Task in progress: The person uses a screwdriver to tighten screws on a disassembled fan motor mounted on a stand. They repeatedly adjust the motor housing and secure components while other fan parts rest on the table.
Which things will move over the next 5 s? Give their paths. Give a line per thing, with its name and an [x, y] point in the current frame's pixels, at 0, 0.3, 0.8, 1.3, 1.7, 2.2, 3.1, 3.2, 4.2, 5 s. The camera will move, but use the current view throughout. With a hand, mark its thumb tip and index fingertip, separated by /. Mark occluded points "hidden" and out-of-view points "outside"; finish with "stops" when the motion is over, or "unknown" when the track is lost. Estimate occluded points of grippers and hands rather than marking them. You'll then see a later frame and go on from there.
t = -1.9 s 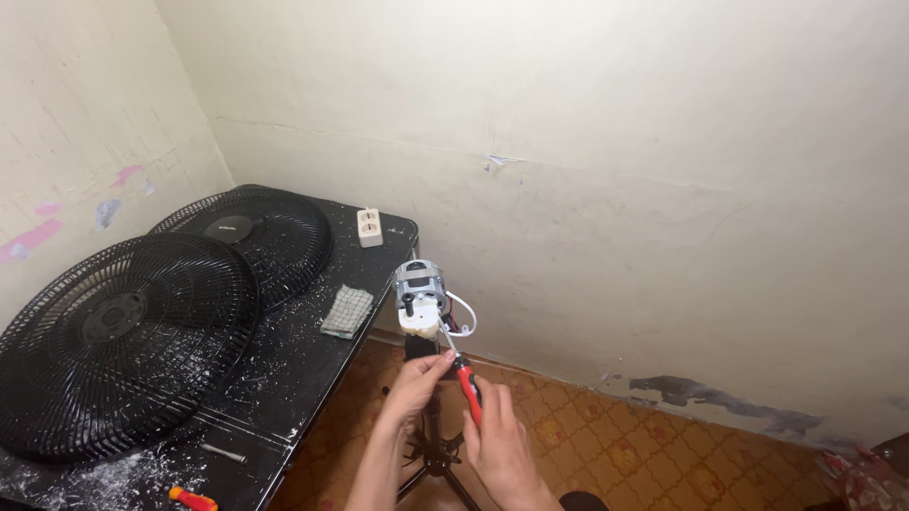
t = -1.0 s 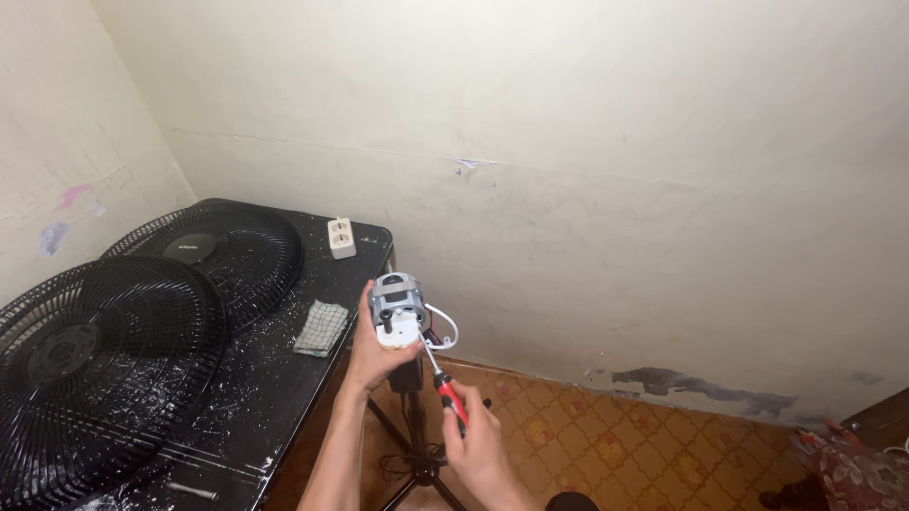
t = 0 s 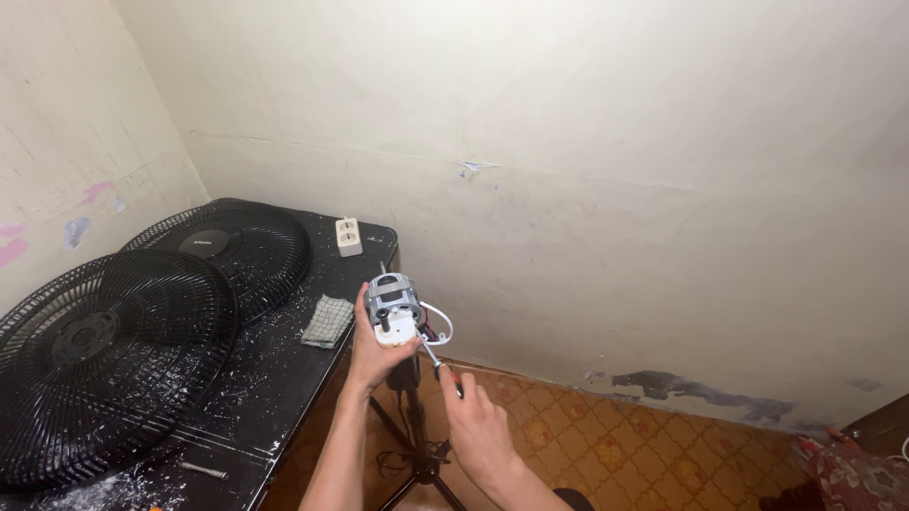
red and black screwdriver: [440, 369] [442, 380] [453, 399] [458, 319] [431, 293] [422, 297] [424, 300] [425, 300] [429, 307] [454, 421]
fan motor on stand: [392, 308] [394, 308] [388, 306] [391, 312] [395, 319] [386, 325] [385, 328] [388, 328] [391, 330] [402, 320]
left hand: [419, 341]/[362, 282] [420, 345]/[364, 283] [413, 343]/[360, 291] [413, 350]/[356, 321] [436, 369]/[421, 351] [413, 356]/[409, 349] [407, 350]/[413, 351] [408, 351]/[413, 353] [413, 384]/[415, 369] [407, 377]/[410, 289]
right hand: [461, 413]/[447, 366] [442, 394]/[450, 363] [464, 394]/[443, 391] [439, 339]/[447, 324] [417, 313]/[408, 284] [405, 315]/[401, 293] [406, 318]/[406, 295] [406, 319]/[406, 295] [412, 321]/[409, 298] [447, 389]/[435, 395]

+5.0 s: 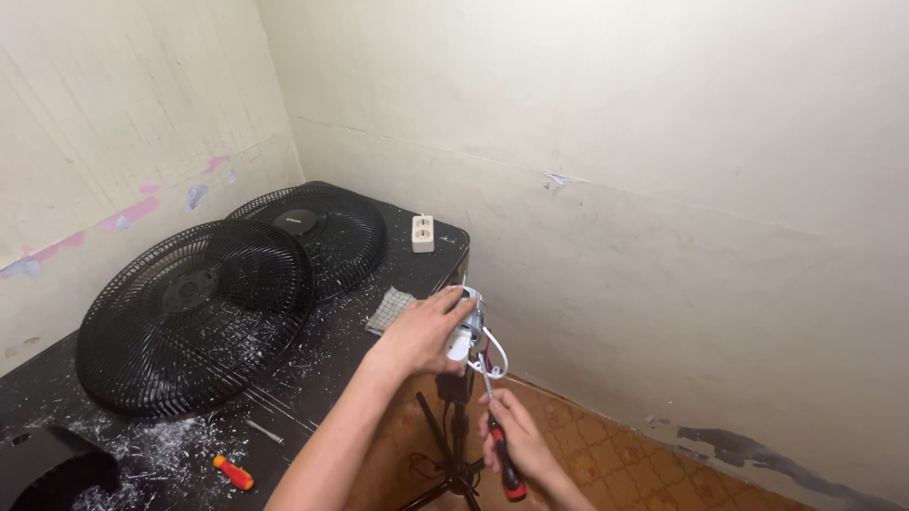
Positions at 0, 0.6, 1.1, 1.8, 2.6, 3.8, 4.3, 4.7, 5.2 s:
red and black screwdriver: [497, 433] [481, 425] [481, 422] [477, 418] [468, 408] [465, 402] [467, 402] [471, 401] [478, 404]
left hand: [458, 379]/[475, 292] [457, 370]/[470, 299] [458, 368]/[470, 299] [459, 368]/[472, 288] [453, 438]/[475, 457] [456, 421]/[489, 429] [450, 420]/[488, 422] [464, 417]/[476, 427] [470, 419]/[497, 427]
right hand: [496, 400]/[483, 403] [483, 390]/[466, 399] [484, 387]/[467, 396] [479, 383]/[463, 391] [472, 369]/[458, 376] [471, 379]/[451, 386] [477, 385]/[457, 387] [468, 387]/[468, 409] [489, 414]/[498, 393]

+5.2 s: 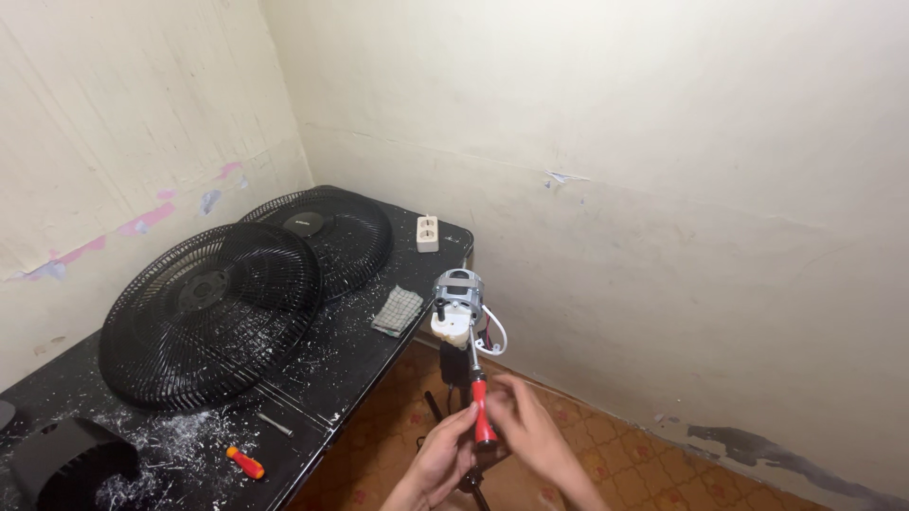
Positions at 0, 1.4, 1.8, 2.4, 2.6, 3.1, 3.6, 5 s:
red and black screwdriver: [479, 390] [486, 367] [477, 384] [483, 394] [500, 390] [491, 383] [491, 388] [448, 413]
left hand: [471, 405]/[497, 413] [470, 264]/[469, 268] [460, 270]/[462, 271] [464, 273]/[463, 276] [462, 273]/[461, 274] [462, 272]/[461, 274] [459, 273]/[461, 275] [451, 443]/[443, 408]
right hand: [489, 399]/[497, 380] [486, 390]/[497, 362] [491, 403]/[483, 382] [473, 422]/[482, 409] [501, 418]/[512, 390] [490, 428]/[490, 379] [504, 395]/[492, 377] [447, 426]/[463, 401]

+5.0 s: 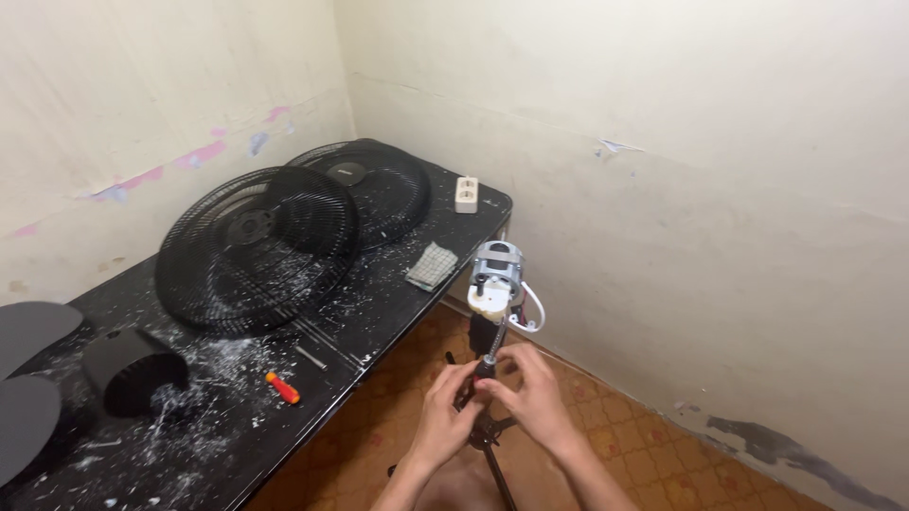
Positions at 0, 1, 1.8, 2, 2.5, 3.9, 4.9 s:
red and black screwdriver: [487, 366] [345, 309] stops
small orange screwdriver: [283, 387] [283, 387] [283, 387] [283, 387] [283, 387] [334, 350] [465, 321]
fan motor on stand: [494, 278] [494, 278] [495, 276] [494, 276] [496, 279] [474, 282] [496, 279]
left hand: [485, 396]/[480, 363] [350, 323]/[340, 319] [515, 312]/[473, 263] [507, 306]/[470, 263] [504, 318]/[470, 265] [336, 354]/[336, 353] [488, 334]/[460, 300]
right hand: [483, 380]/[501, 358] [513, 306]/[520, 292] [510, 312]/[509, 295] [508, 309]/[509, 294] [510, 303]/[529, 260] [475, 310]/[509, 269] [491, 307]/[528, 268]

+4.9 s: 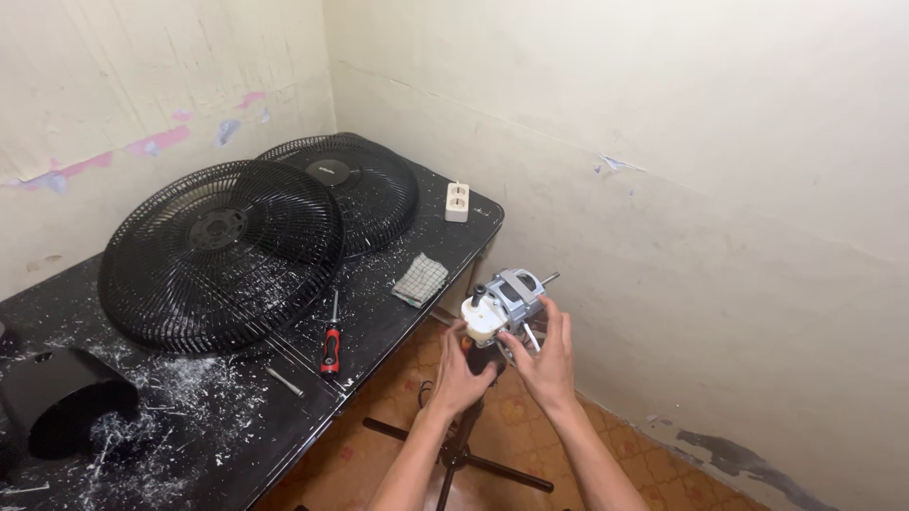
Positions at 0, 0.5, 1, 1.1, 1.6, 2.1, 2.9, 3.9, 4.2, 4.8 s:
small orange screwdriver: [466, 345] [464, 371] [474, 361] [475, 360] [479, 363] [479, 363] [482, 355] [480, 350] [480, 360] [503, 398]
left hand: [491, 361]/[461, 323] [467, 378]/[469, 353] [480, 364]/[481, 343] [480, 363]/[482, 345] [483, 365]/[485, 348] [484, 366]/[485, 348] [484, 356]/[478, 365] [479, 354]/[469, 340] [485, 379]/[470, 343] [465, 387]/[463, 316]
right hand: [500, 336]/[542, 295] [510, 331]/[547, 292] [510, 332]/[545, 291] [510, 334]/[545, 291] [509, 333]/[545, 290] [512, 335]/[547, 291] [513, 337]/[547, 294] [496, 366]/[482, 362] [491, 357]/[483, 360] [505, 398]/[495, 395]

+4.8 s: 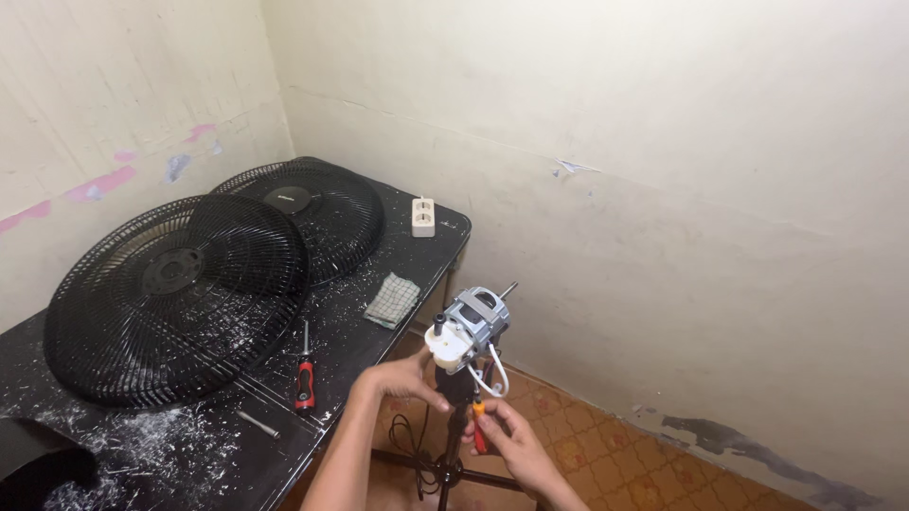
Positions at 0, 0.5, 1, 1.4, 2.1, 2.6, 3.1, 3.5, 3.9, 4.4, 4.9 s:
small orange screwdriver: [479, 423] [495, 437] [491, 395] [483, 407] [468, 414] [464, 411] [466, 410] [462, 406] [456, 400] [454, 395] [456, 382]
fan motor on stand: [467, 326] [472, 328] [438, 319] [440, 332] [435, 333] [433, 337] [433, 338] [432, 337] stops
left hand: [442, 412]/[434, 336] [475, 385]/[465, 360] [453, 372]/[414, 350] [444, 406]/[375, 307] [448, 386]/[442, 300] [446, 391]/[439, 305] [446, 391]/[440, 305] [445, 391]/[439, 304] [441, 389]/[436, 305] stops
right hand: [483, 419]/[473, 417] [500, 435]/[491, 432] [491, 403]/[487, 395] [477, 409]/[479, 379] [461, 414]/[467, 382] [458, 412]/[462, 382] [460, 412]/[466, 381] [457, 408]/[463, 377] [463, 402]/[452, 383] [456, 400]/[452, 386] [457, 403]/[463, 375]

